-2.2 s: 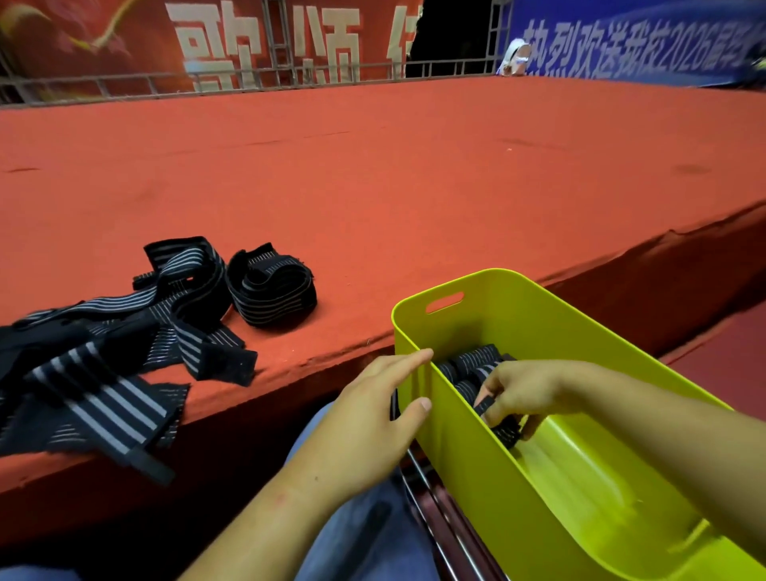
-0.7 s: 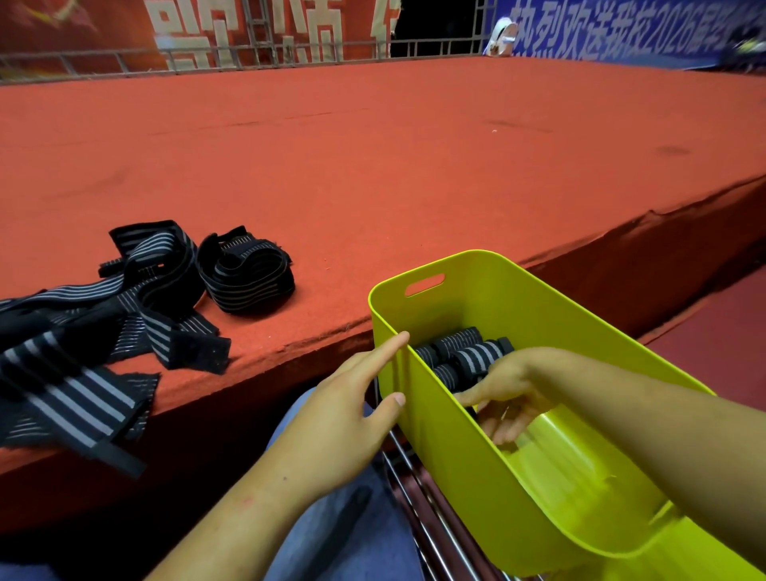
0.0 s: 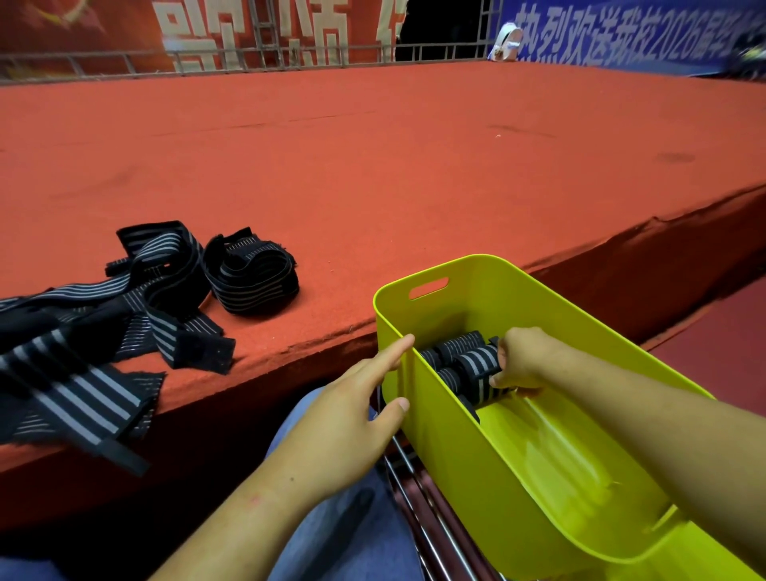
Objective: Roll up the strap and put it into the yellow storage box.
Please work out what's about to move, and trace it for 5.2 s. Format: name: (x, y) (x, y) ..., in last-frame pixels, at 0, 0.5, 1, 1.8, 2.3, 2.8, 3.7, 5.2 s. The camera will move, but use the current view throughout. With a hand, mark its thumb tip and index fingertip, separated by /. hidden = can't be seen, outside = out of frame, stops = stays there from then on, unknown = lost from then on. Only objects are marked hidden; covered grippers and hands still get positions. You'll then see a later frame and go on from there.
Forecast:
black strap with wide grey stripes: (69, 389) (69, 389) (69, 389) (69, 389) (68, 394) (5, 395) (88, 375) outside
long black strap with thin stripes: (24, 420) (24, 420) (24, 420) (24, 420) (24, 420) (24, 420) outside outside
left hand: (404, 394)/(412, 327) (400, 393)/(408, 330) (324, 367)/(337, 317) (121, 408)/(123, 369) (105, 465)/(95, 390) (76, 426)/(85, 416) outside outside
right hand: (494, 381)/(508, 373) (502, 360)/(505, 356) (370, 271)/(391, 268) (180, 351)/(203, 352) (129, 419)/(135, 415) (122, 433)/(117, 378) (231, 370)/(211, 357) outside

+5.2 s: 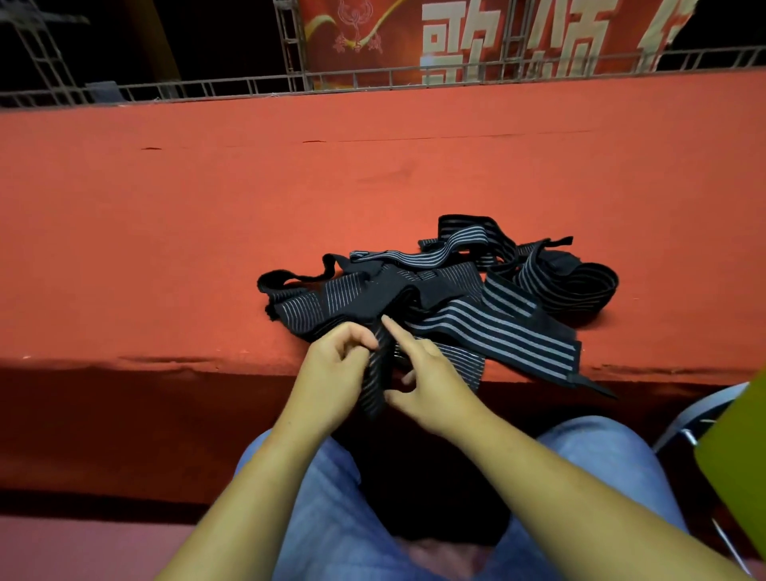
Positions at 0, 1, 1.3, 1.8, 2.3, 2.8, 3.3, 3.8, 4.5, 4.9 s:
long black strap with thin stripes: (375, 353) (385, 321) (365, 337) (355, 352) (380, 369) (378, 349) (410, 340) (436, 329) (476, 332) (398, 261)
left hand: (356, 356)/(374, 347) (303, 344)/(308, 344) (323, 343)/(341, 354) (376, 360)/(386, 358) (410, 386)/(402, 392) (361, 321)/(365, 314) (375, 350)/(364, 325) (403, 350)/(393, 319) (441, 341)/(451, 279) (363, 262)/(398, 268)
right hand: (380, 393)/(384, 315) (441, 349)/(420, 326) (445, 349)/(428, 314) (356, 346)/(357, 328) (374, 354)/(359, 348) (404, 346)/(391, 352) (452, 349)/(434, 353) (455, 338)/(429, 314) (488, 332)/(461, 310) (525, 318)/(516, 319)

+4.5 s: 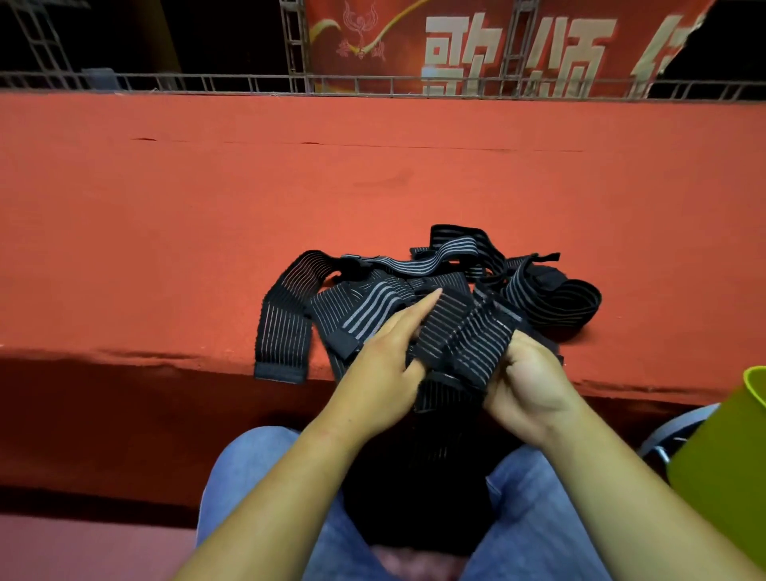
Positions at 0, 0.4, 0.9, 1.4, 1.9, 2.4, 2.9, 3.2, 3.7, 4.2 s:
long black strap with thin stripes: (461, 341) (388, 268) (399, 334) (382, 367) (441, 401) (456, 357) (445, 364) (455, 379) (416, 388) (423, 383)
left hand: (426, 349)/(439, 289) (353, 266)/(387, 274) (392, 315)/(405, 305) (395, 338)/(402, 354) (449, 420)/(457, 413) (449, 331)/(442, 331) (435, 353)/(447, 359) (443, 375)/(447, 384) (409, 378)/(418, 380) (414, 383)/(427, 371)
right hand: (472, 343)/(447, 319) (508, 331)/(499, 331) (444, 331)/(429, 355) (453, 327)/(430, 353) (436, 344)/(434, 355) (459, 375)/(455, 380) (460, 326)/(445, 345) (458, 340)/(451, 363) (464, 323)/(473, 340) (465, 345)/(448, 386)

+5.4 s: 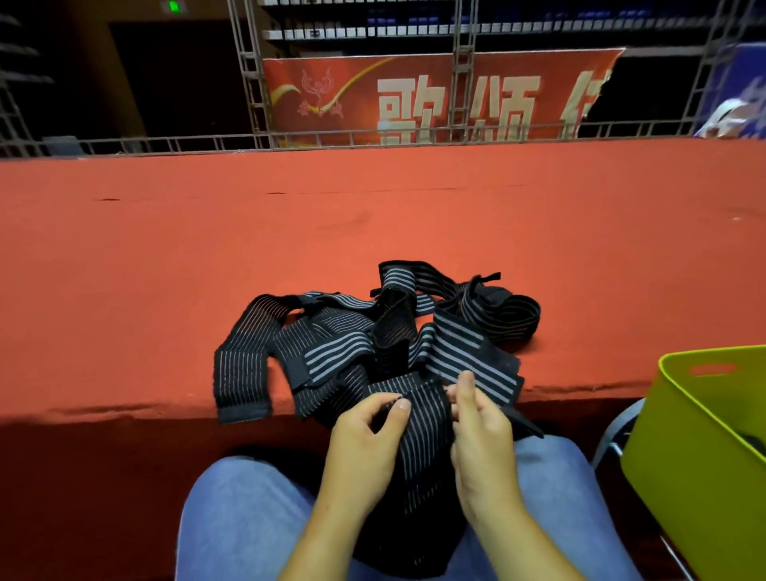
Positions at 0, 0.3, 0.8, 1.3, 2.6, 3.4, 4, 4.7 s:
long black strap with thin stripes: (421, 419) (415, 428) (407, 419) (435, 378) (380, 436) (407, 423) (406, 417) (415, 418)
left hand: (404, 399)/(413, 403) (383, 396)/(407, 404) (415, 414)/(365, 354) (391, 481)/(394, 489) (320, 366)/(339, 357) (384, 393)/(392, 386) (379, 390)/(405, 384) (401, 398)/(423, 378)
right hand: (453, 370)/(431, 397) (433, 411)/(425, 406) (420, 400)/(413, 398) (493, 329)/(484, 318) (445, 406)/(450, 412) (423, 407)/(412, 407) (421, 397)/(421, 404) (421, 391)/(424, 412)

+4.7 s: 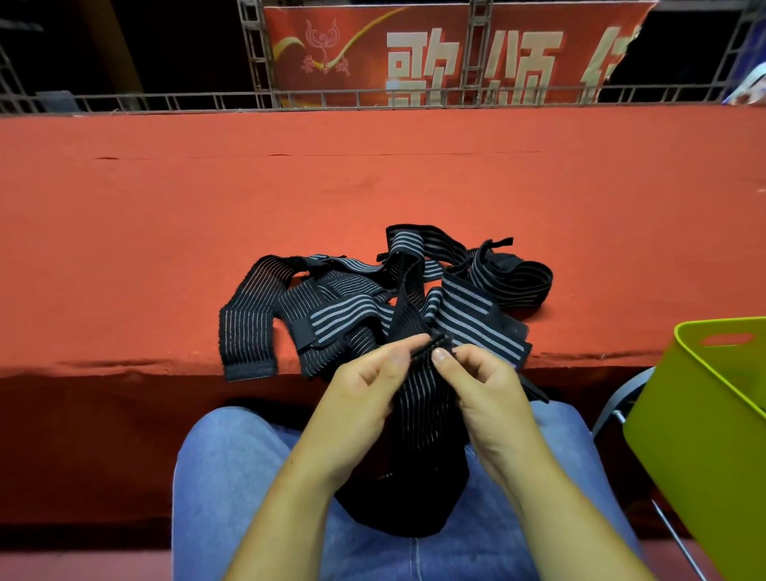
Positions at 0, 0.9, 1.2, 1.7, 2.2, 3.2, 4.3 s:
long black strap with thin stripes: (424, 377) (408, 372) (419, 373) (416, 367) (421, 357) (422, 362) (429, 365)
left hand: (411, 355)/(433, 337) (385, 346)/(399, 336) (396, 349)/(412, 341) (406, 366)/(407, 339) (401, 365)/(407, 337) (405, 371)/(406, 341) (408, 374)/(406, 342)
right hand: (430, 351)/(433, 372) (427, 362)/(419, 369) (435, 361)/(427, 353) (445, 352)/(425, 340) (439, 355)/(429, 337) (435, 368)/(436, 329) (438, 357)/(431, 343)

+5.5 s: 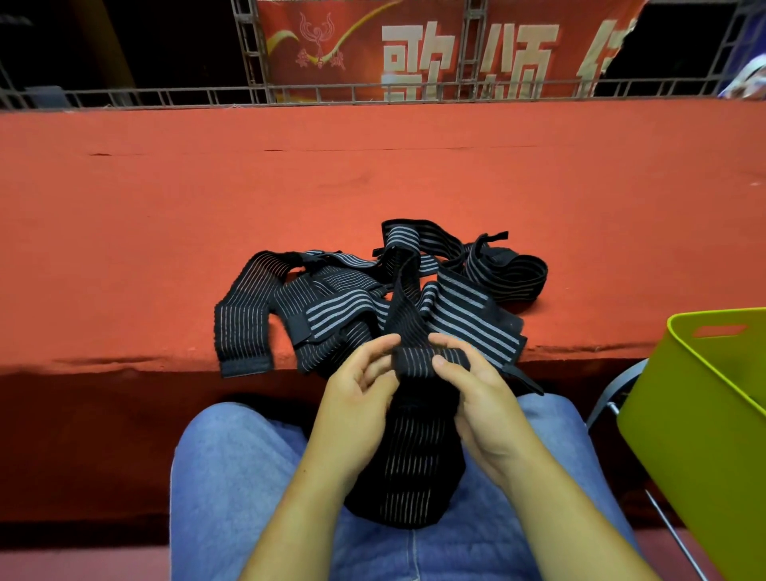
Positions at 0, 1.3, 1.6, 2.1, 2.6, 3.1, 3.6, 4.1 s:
long black strap with thin stripes: (427, 363) (426, 365) (431, 366) (442, 346) (433, 351) (417, 352) (424, 359) (419, 354)
left hand: (394, 376)/(404, 341) (403, 389)/(407, 341) (407, 383)/(410, 346) (424, 393)/(429, 383) (407, 362)/(403, 327) (400, 375)/(402, 336) (403, 388)/(410, 339) (406, 373)/(400, 335)
right hand: (432, 367)/(424, 343) (426, 366)/(422, 338) (430, 371)/(429, 332) (441, 352)/(444, 318) (431, 360)/(433, 322) (415, 364)/(415, 333) (426, 357)/(423, 333) (422, 376)/(428, 320)

